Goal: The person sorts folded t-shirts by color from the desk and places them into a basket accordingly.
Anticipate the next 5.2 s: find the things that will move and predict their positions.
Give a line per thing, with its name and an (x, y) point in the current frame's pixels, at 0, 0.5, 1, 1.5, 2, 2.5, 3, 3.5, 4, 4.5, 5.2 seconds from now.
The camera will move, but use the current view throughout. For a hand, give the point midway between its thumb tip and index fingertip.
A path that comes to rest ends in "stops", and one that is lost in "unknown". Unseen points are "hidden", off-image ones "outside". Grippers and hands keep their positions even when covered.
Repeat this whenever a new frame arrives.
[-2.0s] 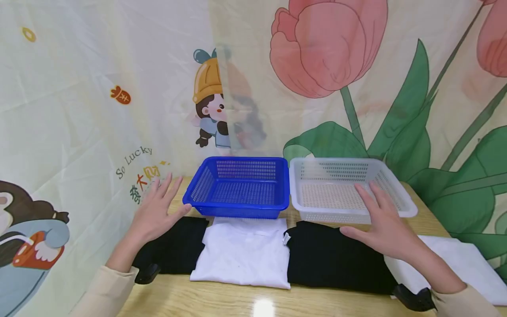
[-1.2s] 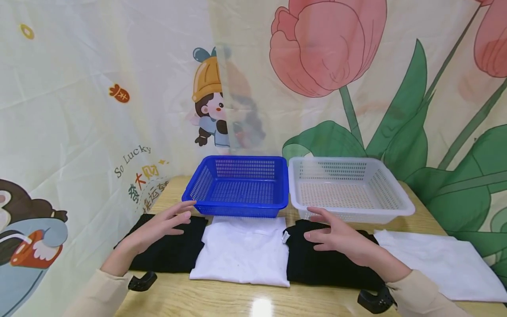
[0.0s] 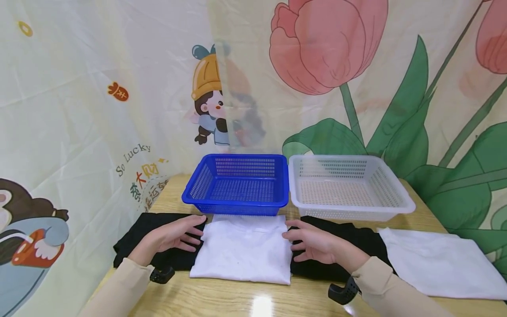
folded white t-shirt: (245, 249) (245, 249) (245, 249) (244, 247) (245, 248) (244, 249) (244, 249) (244, 246) (240, 240) (235, 217) (241, 182)
left hand: (201, 220) (203, 219) (211, 220) (215, 221) (217, 229) (217, 236) (220, 235) (218, 233) (209, 224) (200, 200) (211, 167)
right hand: (282, 230) (285, 231) (284, 230) (280, 232) (274, 234) (268, 238) (264, 237) (268, 232) (267, 224) (268, 201) (270, 169)

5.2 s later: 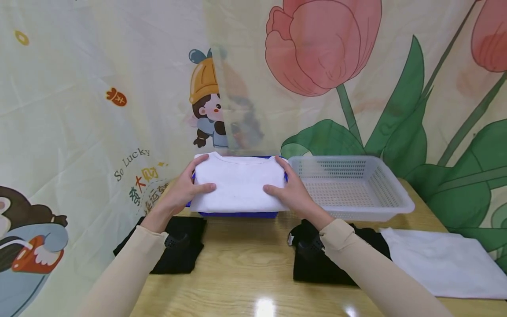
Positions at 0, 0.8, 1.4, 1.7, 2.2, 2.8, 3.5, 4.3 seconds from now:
left hand: (209, 170) (214, 166) (215, 173) (216, 175) (217, 179) (216, 181) (224, 165) (267, 197)
right hand: (268, 171) (263, 165) (258, 171) (257, 173) (258, 178) (257, 182) (283, 161) (355, 197)

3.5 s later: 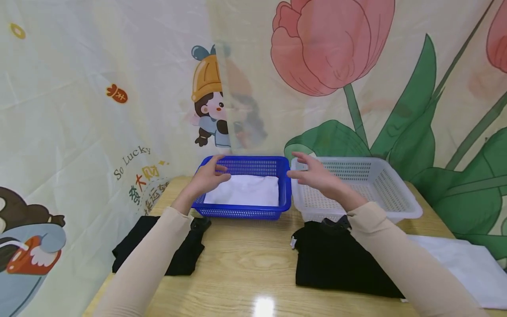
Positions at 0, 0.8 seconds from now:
left hand: (226, 165) (270, 200)
right hand: (288, 163) (363, 202)

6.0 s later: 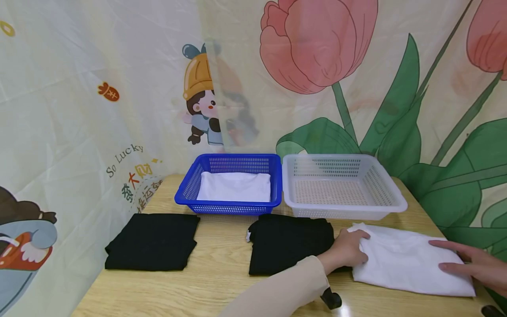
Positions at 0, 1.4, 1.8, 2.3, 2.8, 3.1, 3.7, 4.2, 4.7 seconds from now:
folded white t-shirt: (409, 259) (373, 249) (329, 248) (283, 226) (253, 194) (243, 181) (234, 174) (231, 180) (233, 181)
left hand: (368, 250) (341, 230) (300, 228) (254, 208) (229, 180) (220, 169) (214, 166) (213, 171) (214, 174)
right hand: (432, 254) (395, 238) (355, 241) (313, 220) (280, 190) (269, 177) (256, 170) (251, 175) (253, 177)

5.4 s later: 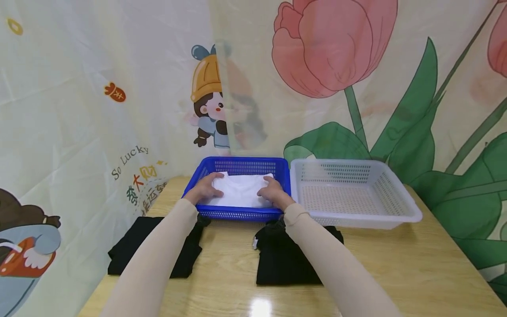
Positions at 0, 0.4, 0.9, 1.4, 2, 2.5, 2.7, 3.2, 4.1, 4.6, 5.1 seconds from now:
folded black t-shirt: (292, 256) (292, 256) (292, 256) (292, 256) (292, 256) (292, 256) (292, 256) (321, 260) (332, 265) (370, 271) (399, 246)
left hand: (221, 185) (223, 181) (241, 195) (248, 228) (250, 236) (260, 239) (265, 240) (275, 244) (286, 248) (299, 247) (322, 218)
right hand: (259, 185) (271, 171) (329, 195) (349, 233) (368, 241) (360, 243) (353, 241) (335, 240) (333, 247) (354, 246) (381, 215)

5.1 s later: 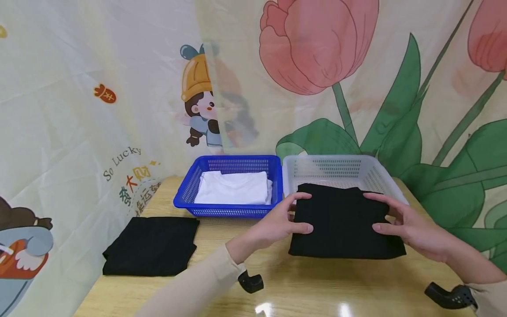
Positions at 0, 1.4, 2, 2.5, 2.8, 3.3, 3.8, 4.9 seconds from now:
folded black t-shirt: (344, 222) (337, 184) (337, 186) (337, 189) (336, 191) (337, 190) (335, 191) (333, 193)
left hand: (311, 212) (313, 175) (314, 180) (314, 182) (315, 184) (313, 187) (313, 184) (181, 206)
right hand: (368, 208) (354, 176) unknown

